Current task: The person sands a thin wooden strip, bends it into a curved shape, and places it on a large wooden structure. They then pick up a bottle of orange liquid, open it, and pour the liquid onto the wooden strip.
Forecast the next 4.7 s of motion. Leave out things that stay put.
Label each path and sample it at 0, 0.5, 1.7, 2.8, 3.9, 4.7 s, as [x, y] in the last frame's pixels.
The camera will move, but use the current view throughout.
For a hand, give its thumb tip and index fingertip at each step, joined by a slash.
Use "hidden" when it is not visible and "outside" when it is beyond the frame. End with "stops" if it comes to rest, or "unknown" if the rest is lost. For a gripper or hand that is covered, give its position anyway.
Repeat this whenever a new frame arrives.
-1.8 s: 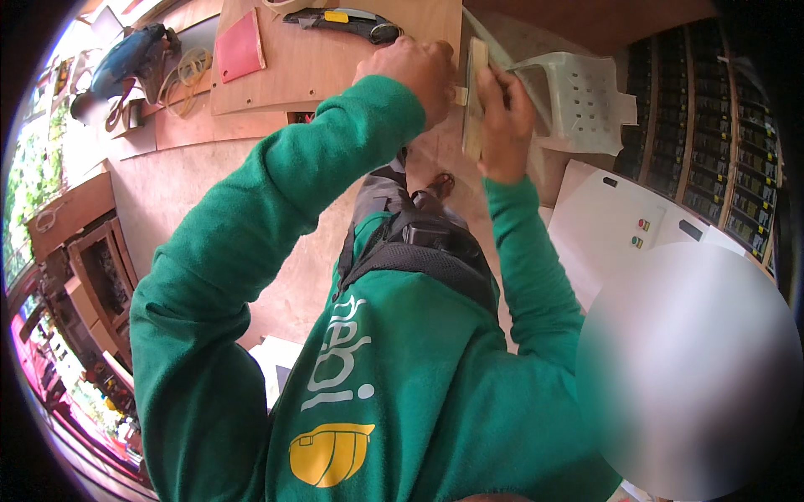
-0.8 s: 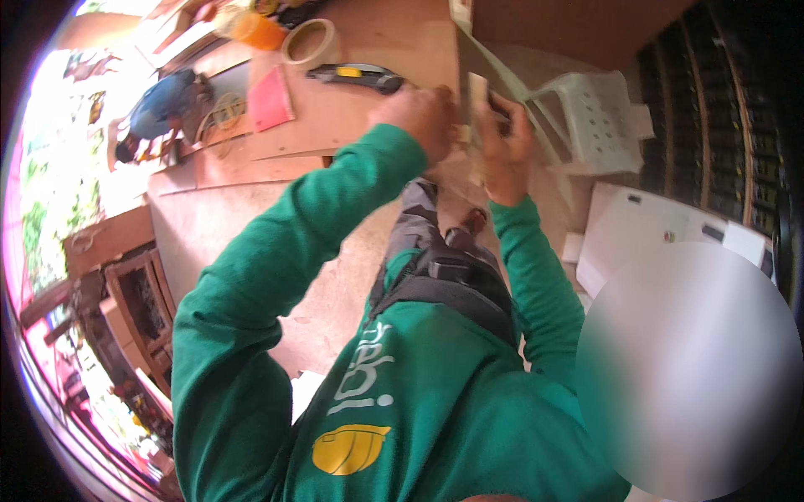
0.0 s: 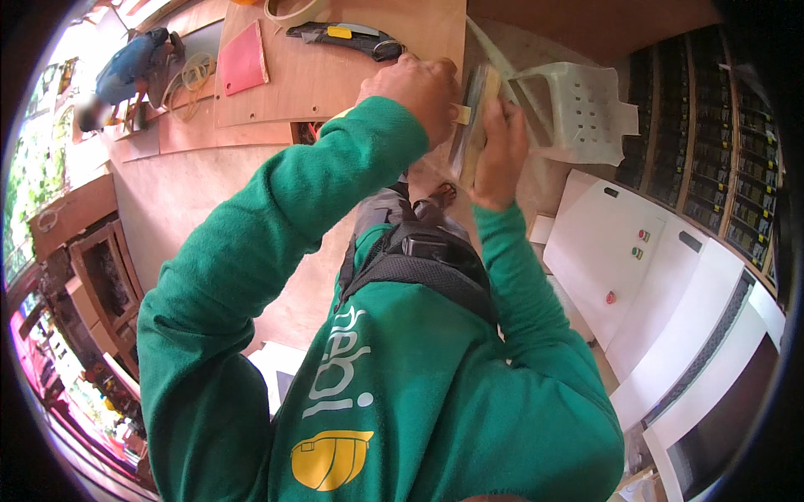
wooden sanding block: [475, 125] [468, 143] [472, 129] [474, 156] [480, 134] [477, 111]
right hand: [490, 107]/[483, 103] [486, 120]/[478, 113] [483, 109]/[486, 98] [471, 134]/[485, 128] [493, 113]/[489, 111] [484, 94]/[492, 88]

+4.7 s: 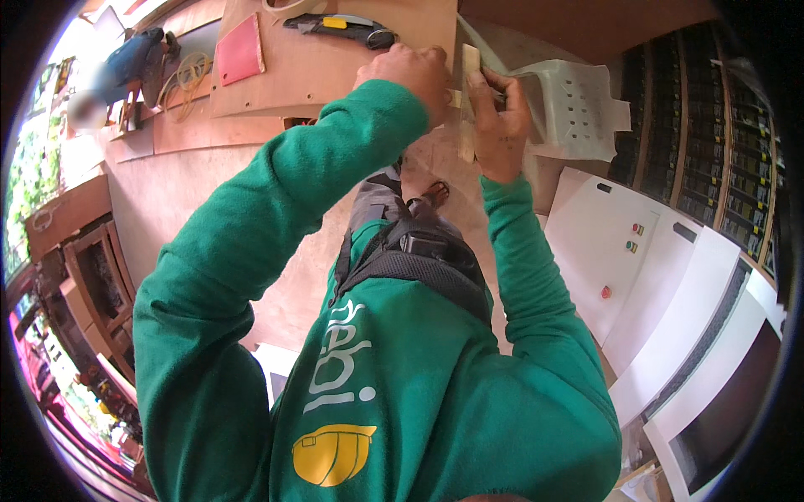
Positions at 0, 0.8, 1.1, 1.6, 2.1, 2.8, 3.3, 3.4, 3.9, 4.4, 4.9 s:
wooden sanding block: [469, 103] [462, 148] [463, 147] [463, 120] [484, 104] [465, 109] [456, 143] [458, 129] [462, 124] [468, 123] [482, 113]
right hand: [475, 86]/[483, 81] [473, 125]/[476, 110] [470, 124]/[478, 110] [465, 110]/[482, 97] [496, 81]/[495, 75] [479, 96]/[473, 91] [471, 115]/[469, 107] [472, 112]/[468, 103] [475, 102]/[480, 91] [467, 111]/[478, 102] [493, 94]/[493, 89]

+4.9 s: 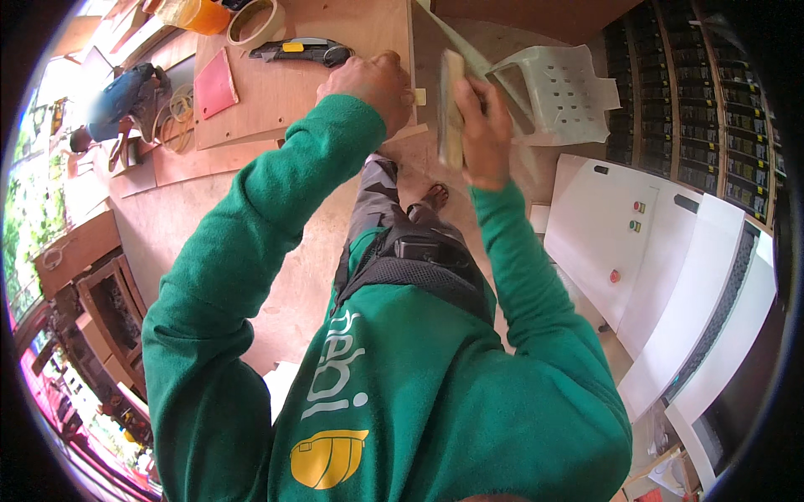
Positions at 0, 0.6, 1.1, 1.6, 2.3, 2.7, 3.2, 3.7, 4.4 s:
wooden sanding block: [451, 109] [440, 146] [441, 94] [441, 139] [441, 142] [443, 109] [462, 106] [438, 118] [452, 159]
right hand: [458, 88]/[460, 83] [445, 115]/[448, 110] [448, 75]/[450, 71] [447, 116]/[444, 112] [443, 120]/[447, 109] [439, 87]/[449, 77] [462, 84]/[472, 74] [434, 96]/[447, 80] [458, 140]/[460, 126]

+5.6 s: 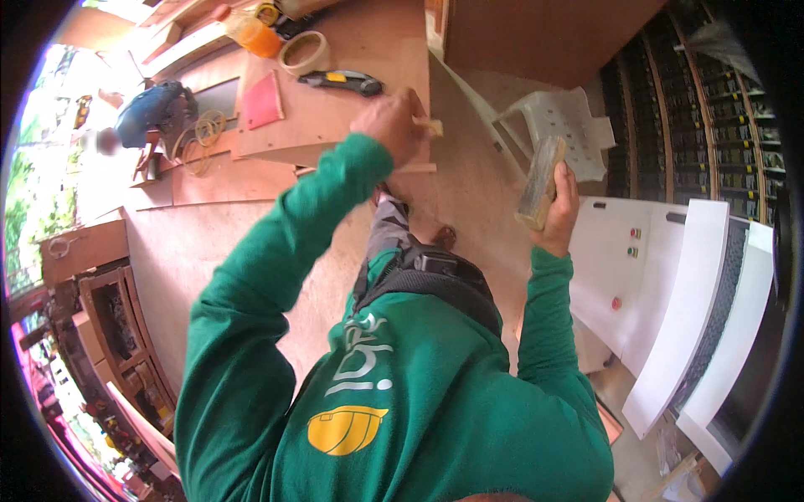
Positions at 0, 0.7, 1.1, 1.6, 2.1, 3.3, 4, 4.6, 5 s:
wooden sanding block: [540, 183] [387, 43] [368, 46] stops
thin flexible wooden strips: [431, 127] [291, 192] [277, 177] [259, 191] [314, 259] [305, 365] [336, 363] [335, 343] [342, 329]
left hand: [418, 126]/[411, 112] [287, 203]/[295, 201] [279, 185]/[281, 181] [260, 200]/[261, 200] [294, 273]/[334, 239] [320, 375]/[338, 367] [338, 375]/[364, 380] [335, 360]/[358, 369] [342, 345]/[360, 355]
right hand: [551, 172]/[548, 159] [395, 16]/[396, 7] [292, 168]/[261, 148] [310, 180]/[319, 170] [319, 261]/[308, 258] [272, 328]/[279, 331] [339, 351]/[325, 346] [359, 332]/[336, 324] [365, 316]/[361, 308]

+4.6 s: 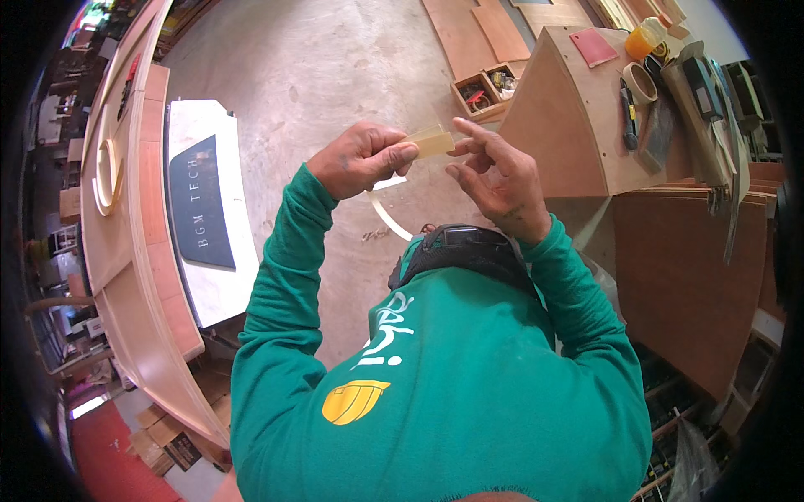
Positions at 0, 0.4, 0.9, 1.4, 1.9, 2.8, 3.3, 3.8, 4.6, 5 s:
wooden sanding block: [657, 136] [657, 136] [657, 136] [657, 136] [657, 136] [655, 163] [605, 232] [601, 217] [608, 214] [635, 206]
thin flexible wooden strips: [432, 143] [449, 147] [460, 145] [535, 153] [584, 161] [611, 169] [604, 187] stops
left hand: [416, 147]/[399, 175] [436, 150]/[416, 173] [447, 150]/[427, 173] [528, 155]/[518, 159] [586, 168]/[574, 163] [603, 164]/[618, 161] [597, 158]/[612, 184] [594, 154]/[606, 190] [590, 156]/[605, 190] [587, 154]/[605, 191]
right hand: [453, 166]/[455, 140] [468, 169]/[478, 163] [479, 160]/[487, 153] [551, 172]/[543, 171] [658, 185]/[657, 184] [657, 154]/[666, 163] [612, 242]/[606, 223] [606, 228]/[610, 220] [613, 224]/[616, 218] [636, 212]/[638, 208]

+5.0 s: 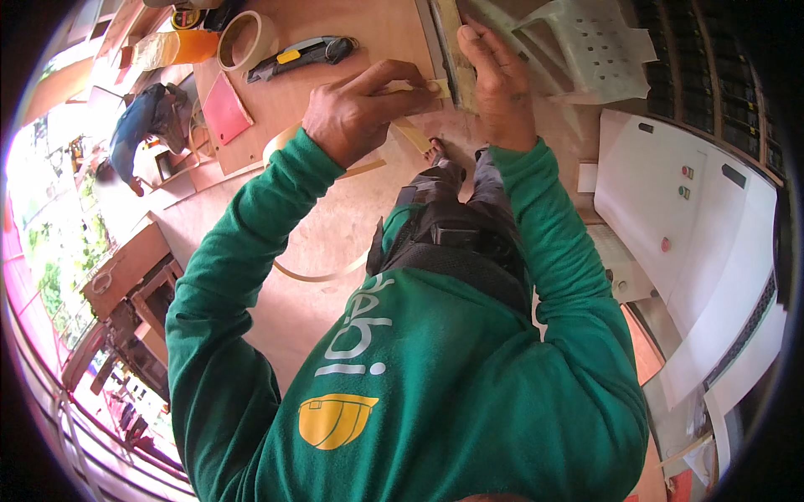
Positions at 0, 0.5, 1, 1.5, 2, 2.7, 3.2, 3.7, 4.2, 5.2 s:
wooden sanding block: [454, 50] [492, 164] [459, 35] [465, 134] [471, 63] [463, 67] [448, 66] [491, 143] [451, 71] [496, 122]
right hand: [465, 42]/[455, 23] [504, 151]/[491, 124] [477, 24]/[465, 6] [482, 123]/[471, 89] [479, 60]/[472, 35] [469, 58]/[461, 40] [456, 54]/[451, 38] [502, 131]/[494, 107] [460, 64]/[454, 50] [513, 116]/[499, 84]

